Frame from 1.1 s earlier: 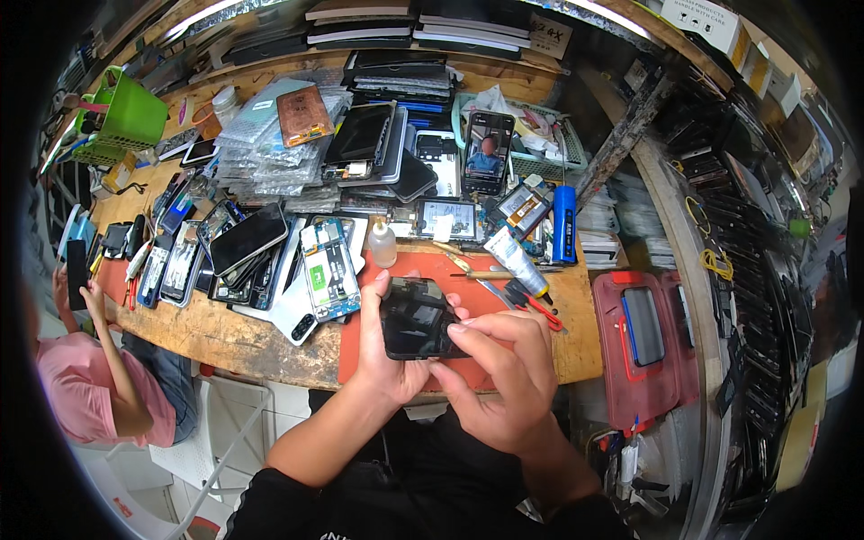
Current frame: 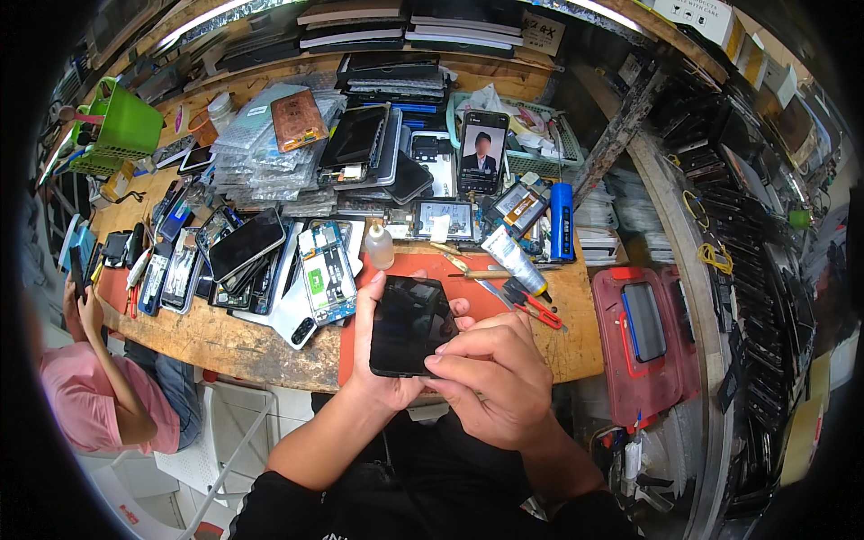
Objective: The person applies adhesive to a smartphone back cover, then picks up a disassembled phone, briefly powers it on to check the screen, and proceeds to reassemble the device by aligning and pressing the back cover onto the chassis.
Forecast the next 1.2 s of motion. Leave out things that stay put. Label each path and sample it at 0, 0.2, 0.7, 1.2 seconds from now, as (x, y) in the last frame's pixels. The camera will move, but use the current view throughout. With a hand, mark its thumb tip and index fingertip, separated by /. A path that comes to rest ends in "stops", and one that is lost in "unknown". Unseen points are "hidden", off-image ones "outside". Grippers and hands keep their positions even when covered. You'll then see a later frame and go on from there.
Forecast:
black smartphone: (412, 327) (415, 328) (437, 345) (438, 360)
left hand: (372, 274)/(429, 276) (373, 276)/(430, 278) (374, 309)/(402, 295) (412, 365)/(415, 356)
right hand: (432, 378)/(434, 361) (433, 380)/(435, 369) (469, 356)/(476, 349) (458, 372)/(459, 362)

